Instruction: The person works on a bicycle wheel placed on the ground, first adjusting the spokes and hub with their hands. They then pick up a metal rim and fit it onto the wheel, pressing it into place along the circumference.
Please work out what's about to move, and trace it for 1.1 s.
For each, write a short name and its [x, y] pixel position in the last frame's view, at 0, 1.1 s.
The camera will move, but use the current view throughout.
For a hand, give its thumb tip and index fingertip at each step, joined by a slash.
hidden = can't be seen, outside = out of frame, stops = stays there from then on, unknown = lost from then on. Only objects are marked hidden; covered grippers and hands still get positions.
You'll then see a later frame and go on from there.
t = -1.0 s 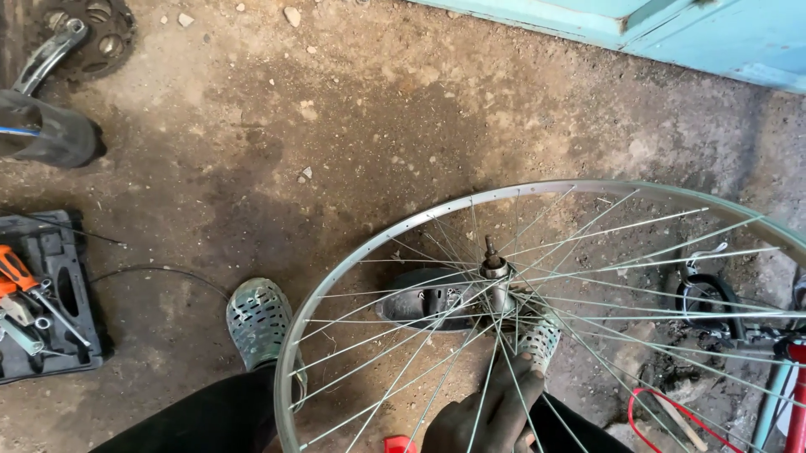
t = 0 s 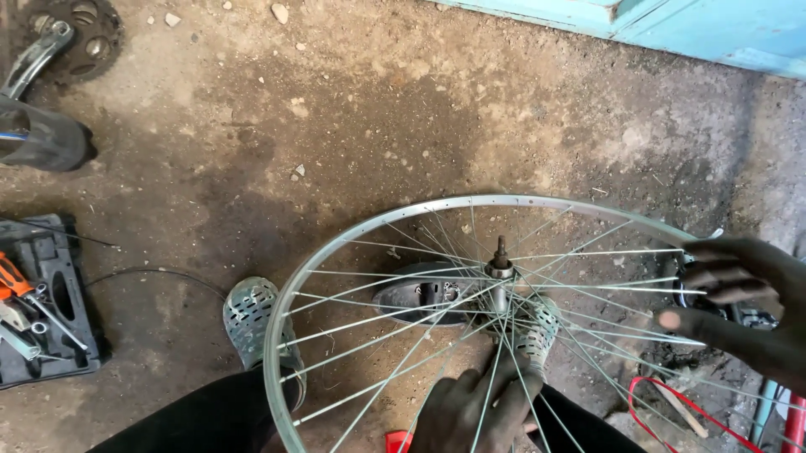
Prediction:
left hand: [526, 451]/[529, 416] [490, 414]/[521, 409]
right hand: [665, 320]/[690, 245] [609, 322]/[616, 255]

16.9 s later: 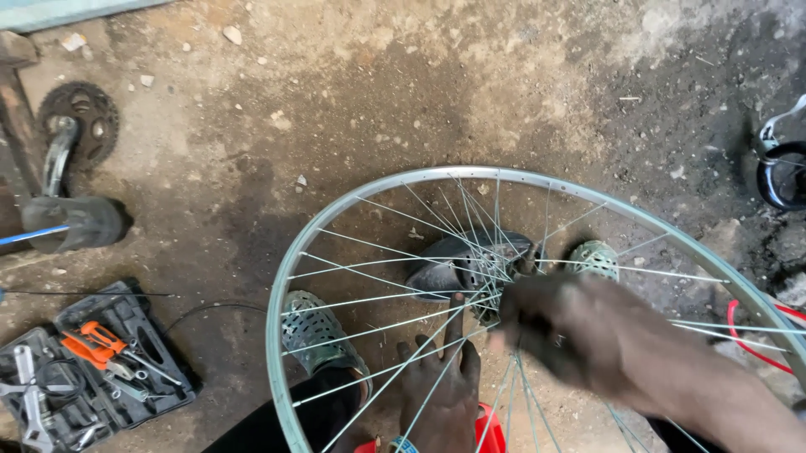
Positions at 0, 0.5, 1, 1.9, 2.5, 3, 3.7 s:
silver spoked bicycle wheel: [510, 310] [512, 288] [572, 290] [675, 259] [537, 182] [497, 240] [441, 383]

